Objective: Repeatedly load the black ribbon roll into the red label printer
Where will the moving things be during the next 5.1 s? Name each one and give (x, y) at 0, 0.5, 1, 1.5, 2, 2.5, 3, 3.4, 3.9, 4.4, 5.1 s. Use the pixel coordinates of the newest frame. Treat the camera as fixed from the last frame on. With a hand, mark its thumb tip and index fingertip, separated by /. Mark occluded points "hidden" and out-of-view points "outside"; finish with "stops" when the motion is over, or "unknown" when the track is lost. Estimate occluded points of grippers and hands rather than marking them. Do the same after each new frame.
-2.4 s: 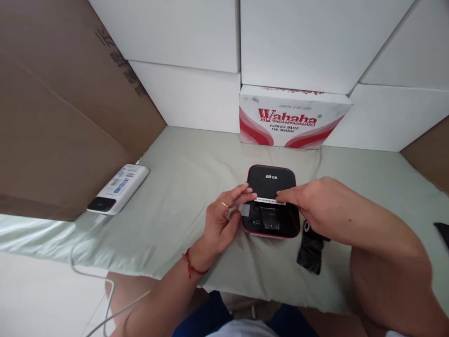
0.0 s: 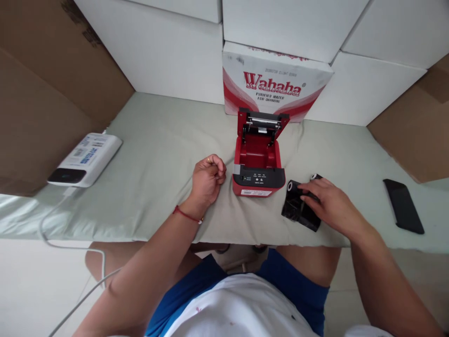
black ribbon roll: (295, 198) (300, 198) (258, 165) (256, 171) (258, 167) (257, 166) (257, 166) (253, 173) (251, 162) (296, 157) (286, 203)
left hand: (222, 174)/(220, 170) (226, 174)/(226, 171) (227, 176)/(227, 163) (244, 191)/(252, 181) (250, 190)/(260, 181) (241, 176)/(251, 152) (241, 165)/(238, 138) (236, 167)/(227, 125) (242, 169)/(235, 131) (226, 157)/(226, 155) (222, 154)/(223, 157)
right hand: (305, 194)/(298, 190) (307, 199)/(298, 191) (257, 154)/(253, 159) (257, 159)/(255, 165) (272, 118)/(264, 103) (281, 160)/(276, 171) (285, 168)/(264, 165) (266, 176)/(254, 173) (269, 167)/(259, 167) (380, 121)/(391, 101) (341, 181)/(342, 181)

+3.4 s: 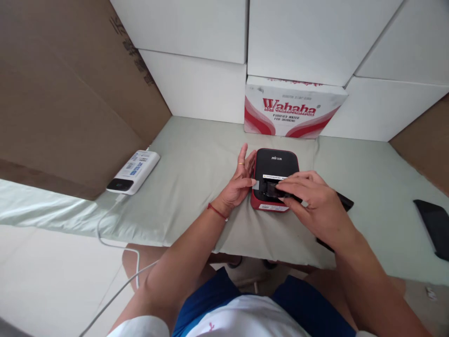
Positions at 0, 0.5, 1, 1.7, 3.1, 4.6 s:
black ribbon roll: (342, 206) (342, 206) (342, 206) (342, 206) (318, 199) (282, 195)
black ribbon roll: (272, 189) (271, 179) (315, 176) (305, 219) stops
left hand: (255, 182)/(248, 143) (260, 183)/(254, 149) (245, 172)/(245, 170) (241, 169)/(242, 171) (242, 174)/(243, 166) (261, 210)/(281, 201)
right hand: (284, 192)/(273, 189) (287, 183)/(277, 183) (396, 147)/(406, 128) (362, 199)/(364, 199) (319, 198)/(317, 188) (288, 177)/(275, 176)

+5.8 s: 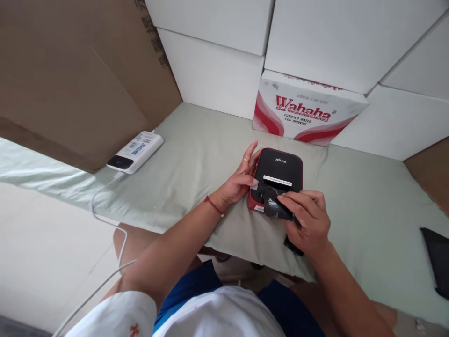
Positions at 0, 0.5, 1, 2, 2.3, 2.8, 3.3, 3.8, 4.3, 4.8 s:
black ribbon roll: (276, 203) (268, 179) (332, 204) (313, 239) stops
black ribbon roll: (293, 244) (293, 244) (293, 244) (299, 221) (305, 223) (281, 185) (278, 189) (278, 189) (278, 189) (273, 194)
left hand: (256, 184)/(258, 141) (260, 185)/(263, 145) (258, 183)/(266, 150) (258, 183)/(266, 150) (258, 183)/(266, 150) (258, 183)/(266, 150) (259, 183)/(263, 146) (253, 174)/(262, 149) (258, 184)/(270, 173) (258, 186)/(261, 147)
right hand: (286, 207)/(277, 199) (290, 181)/(284, 178) (413, 180)/(418, 165) (312, 201)/(309, 196) (319, 219)/(302, 209) (280, 174)/(276, 172) (307, 137)/(306, 134) (311, 187)/(298, 168) (307, 198)/(295, 183) (278, 212)/(272, 196)

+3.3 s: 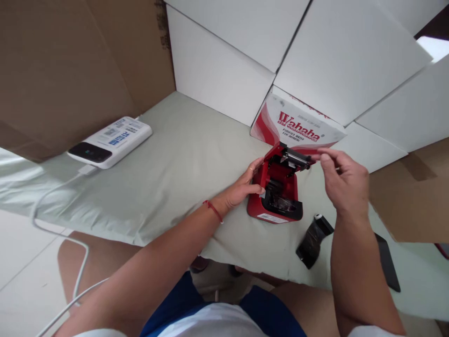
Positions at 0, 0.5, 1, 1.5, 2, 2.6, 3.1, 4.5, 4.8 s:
black ribbon roll: (314, 240) (314, 240) (314, 240) (314, 240) (314, 240) (314, 240) (314, 240) (289, 191) (284, 192)
black ribbon roll: (278, 197) (278, 197) (278, 197) (278, 203) (276, 195) (282, 189) (328, 220) (290, 240) (290, 240)
left hand: (263, 191)/(266, 156) (265, 183)/(273, 160) (266, 192)/(278, 183) (264, 194)/(265, 157) (266, 193)/(268, 161) (246, 187)/(247, 191) (246, 179)/(248, 176) (247, 184)/(248, 181) (248, 185)/(248, 182)
right hand: (314, 156)/(309, 152) (313, 199)/(302, 181) (304, 207)/(296, 193) (285, 220)/(282, 205) (286, 212)/(283, 200) (300, 185)/(293, 181) (385, 195)/(385, 182) (291, 186)/(287, 182) (282, 182)/(277, 180)

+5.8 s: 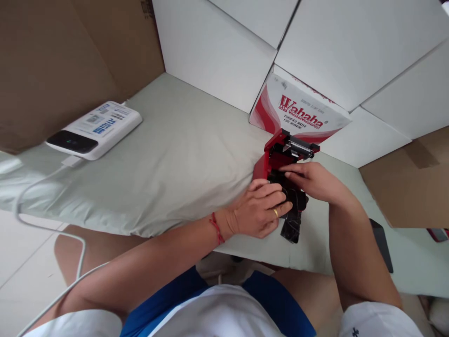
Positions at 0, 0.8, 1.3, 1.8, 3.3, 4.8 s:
black ribbon roll: (285, 185) (283, 199) (283, 199) (283, 199) (339, 205) (313, 244)
black ribbon roll: (291, 227) (291, 227) (291, 227) (291, 227) (291, 227) (282, 183)
left hand: (276, 216)/(292, 209) (279, 211)/(294, 188) (264, 175)/(273, 175) (266, 181)/(272, 177) (249, 180)/(253, 179) (254, 178)/(258, 178)
right hand: (287, 173)/(277, 174) (297, 184)/(286, 182) (309, 193)/(299, 185) (308, 193)/(299, 189) (382, 197)/(379, 191) (284, 170)/(278, 169)

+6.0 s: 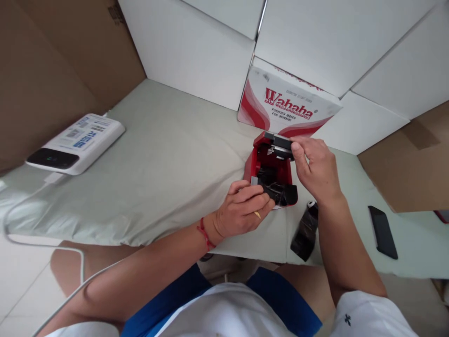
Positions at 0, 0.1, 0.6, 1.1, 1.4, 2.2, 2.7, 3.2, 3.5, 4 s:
black ribbon roll: (269, 184) (270, 186) (280, 183) (280, 183) (280, 183) (278, 187) (276, 178) (327, 192) (307, 189) (288, 217)
left hand: (269, 202)/(276, 209) (270, 204)/(274, 212) (258, 189)/(267, 168) (255, 182)/(264, 169) (257, 182)/(261, 168) (257, 186)/(249, 141) (258, 187)/(252, 143) (255, 183)/(249, 142) (255, 183)/(253, 143) (256, 182)/(258, 149)
right hand: (293, 145)/(285, 142) (293, 156)/(285, 151) (292, 184)/(279, 177) (291, 189)/(280, 177) (294, 189)/(281, 180) (294, 189)/(284, 188) (295, 175)/(284, 174) (357, 179)/(349, 172) (329, 198)/(322, 194) (322, 206)/(319, 202)

